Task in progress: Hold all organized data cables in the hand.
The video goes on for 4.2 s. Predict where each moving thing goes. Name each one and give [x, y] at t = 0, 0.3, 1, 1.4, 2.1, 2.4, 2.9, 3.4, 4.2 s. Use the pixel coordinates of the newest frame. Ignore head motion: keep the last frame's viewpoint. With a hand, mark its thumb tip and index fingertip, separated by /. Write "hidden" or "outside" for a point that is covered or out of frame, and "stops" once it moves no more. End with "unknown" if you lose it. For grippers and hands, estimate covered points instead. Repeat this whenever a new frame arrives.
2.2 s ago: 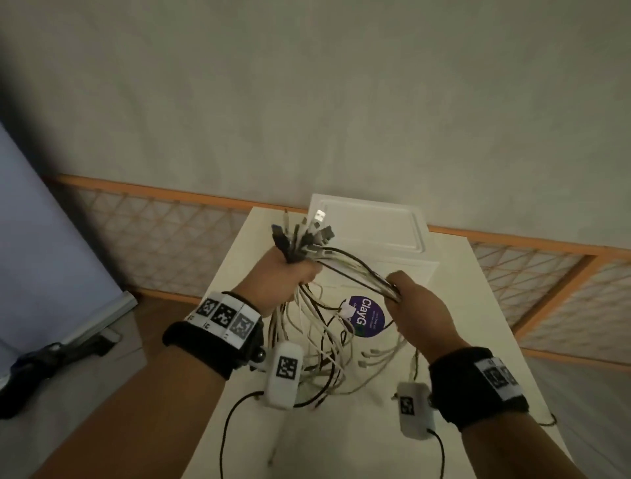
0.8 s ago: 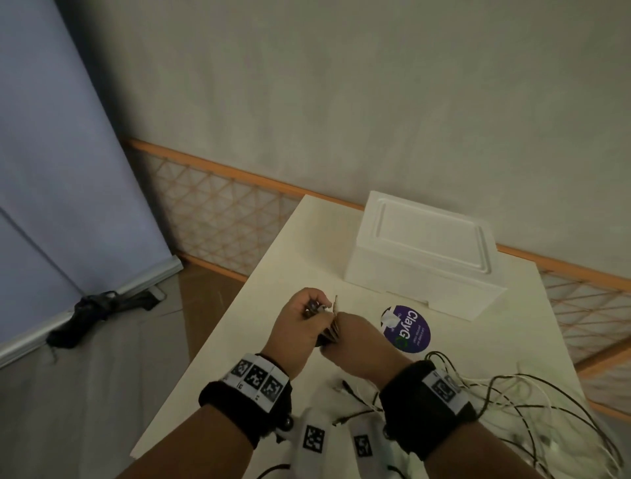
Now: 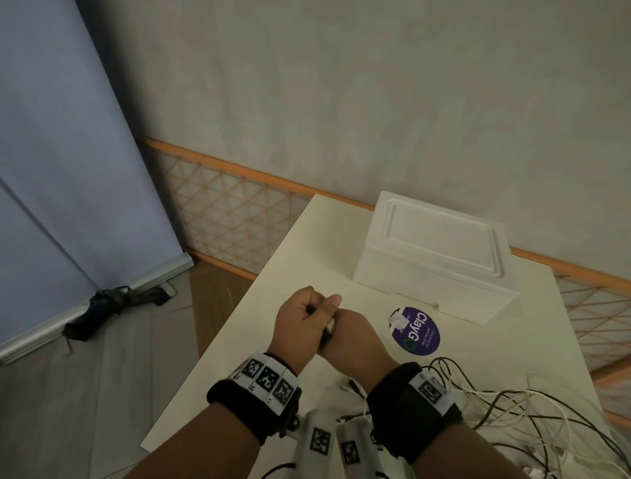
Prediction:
bundle of black and white data cables: [326, 331] [336, 337] [337, 328] [336, 328] [337, 329] [343, 329] [338, 317] [345, 334] [328, 322]
left hand: [335, 297]/[324, 317] [345, 300]/[348, 309] [340, 290]/[365, 302] [336, 294]/[360, 305] [343, 287]/[357, 306] [337, 292]/[348, 301] [353, 301]/[347, 314] [347, 298]/[344, 317] [324, 282]/[345, 303]
right hand: [311, 329]/[313, 327] [327, 328]/[325, 330] [342, 330]/[341, 314] [339, 329]/[338, 314] [341, 329]/[341, 309] [336, 322]/[343, 305] [329, 330]/[344, 318] [339, 326]/[337, 314] [338, 329]/[339, 310]

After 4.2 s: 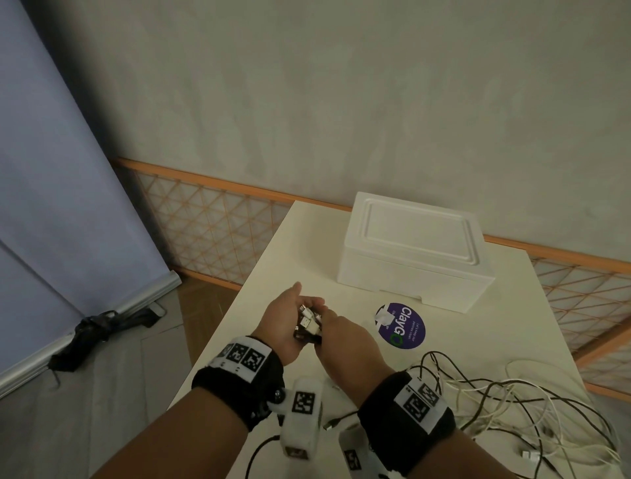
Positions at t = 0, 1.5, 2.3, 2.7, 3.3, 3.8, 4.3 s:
bundle of black and white data cables: [309, 325] [319, 319] [335, 330] [339, 335] [337, 354] [331, 368] [332, 368]
left hand: [302, 285]/[324, 304] [329, 302]/[330, 316] [354, 349]/[361, 344] [338, 302]/[356, 308] [335, 312]/[336, 309] [334, 320]/[343, 339] [344, 326]/[350, 332]
right hand: [319, 330]/[319, 312] [314, 337]/[313, 316] [323, 333]/[328, 342] [330, 358]/[323, 344] [315, 306]/[297, 297] [299, 314]/[307, 300] [291, 305]/[289, 285]

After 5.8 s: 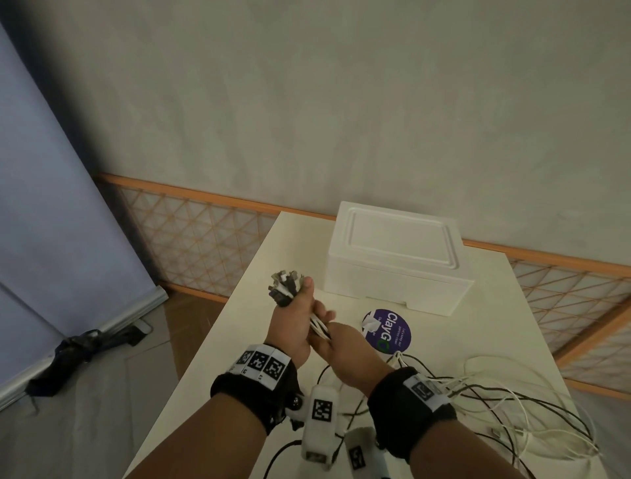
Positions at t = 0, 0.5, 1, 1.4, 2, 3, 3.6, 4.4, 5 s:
bundle of black and white data cables: [318, 327] [341, 340] [322, 333] [309, 339] [340, 342] [328, 345] [341, 357] [315, 353] [312, 357]
left hand: [311, 278]/[316, 296] [273, 271]/[273, 297] [302, 288]/[315, 305] [288, 282]/[282, 311] [283, 271]/[278, 293] [303, 278]/[294, 300] [288, 273]/[280, 295] [321, 306]/[315, 313] [324, 316]/[322, 327]
right hand: [305, 334]/[318, 351] [394, 360]/[401, 358] [315, 347]/[324, 342] [309, 349]/[321, 360] [385, 369]/[394, 371] [334, 364]/[349, 366] [393, 396]/[394, 385] [309, 287]/[301, 281] [278, 286]/[278, 296]

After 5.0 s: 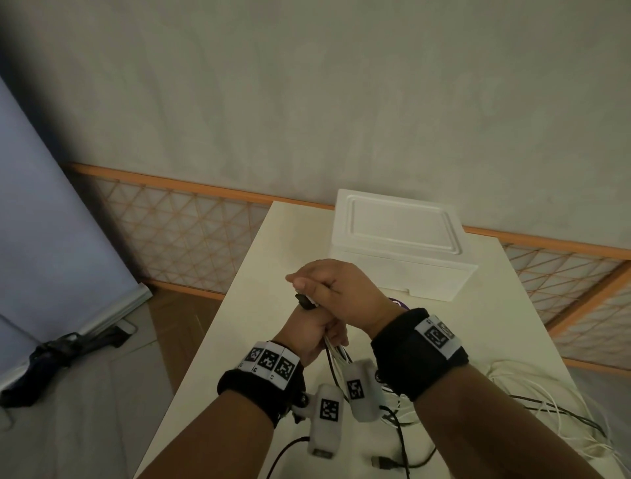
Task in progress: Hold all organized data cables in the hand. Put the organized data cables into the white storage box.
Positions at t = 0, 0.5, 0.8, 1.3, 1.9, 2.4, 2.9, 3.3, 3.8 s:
bundle of black and white data cables: [333, 351] [323, 312] [333, 316] [367, 345] [337, 325] [331, 322] [355, 315] [365, 306] [369, 311]
left hand: [342, 308]/[341, 319] [317, 255]/[317, 287] [314, 257]/[311, 288] [292, 256]/[288, 282] [318, 266]/[319, 288] [278, 277]/[260, 278] [367, 332]/[364, 307] [372, 335]/[371, 329] [382, 335]/[379, 332]
right hand: [295, 277]/[293, 289] [305, 312]/[309, 302] [315, 320]/[326, 325] [426, 376]/[430, 373] [328, 336]/[338, 336] [336, 330]/[350, 333] [354, 327]/[362, 333] [371, 308]/[382, 312] [372, 316]/[380, 317]

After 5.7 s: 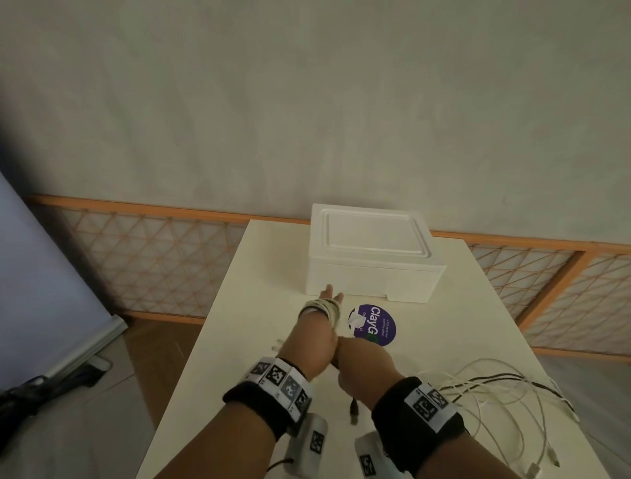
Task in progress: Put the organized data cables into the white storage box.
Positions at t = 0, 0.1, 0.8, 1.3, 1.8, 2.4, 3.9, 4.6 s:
bundle of black and white data cables: [325, 316] [318, 341] [339, 332] [339, 325] [326, 347] [331, 321] [285, 300] [310, 325]
left hand: [331, 322]/[340, 288] [317, 332]/[323, 300] [305, 324]/[303, 322] [329, 333]/[330, 333] [323, 356]/[326, 350] [314, 313]/[310, 310] [262, 290]/[259, 278] [294, 320]/[295, 315]

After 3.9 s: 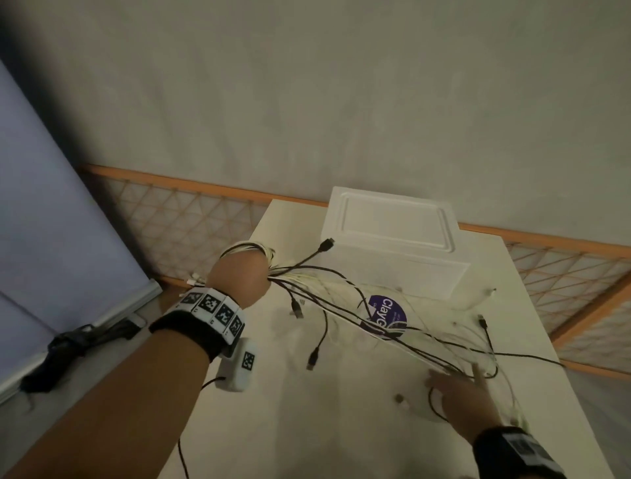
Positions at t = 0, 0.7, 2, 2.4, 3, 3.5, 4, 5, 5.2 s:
bundle of black and white data cables: [286, 282] [308, 311] [360, 318] [353, 327] [345, 328] [330, 323] [325, 319] [344, 323] [345, 328]
left hand: [263, 270]/[263, 258] [292, 304]/[295, 299] [389, 358]/[396, 362] [392, 355]/[393, 323] [371, 313]/[385, 289] [352, 304]/[350, 287] [330, 313]/[327, 301] [355, 348]/[352, 351] [362, 344]/[360, 355]
right hand: [450, 393]/[425, 381] [364, 320]/[369, 292] [349, 298]/[330, 294] [343, 304]/[340, 303] unknown

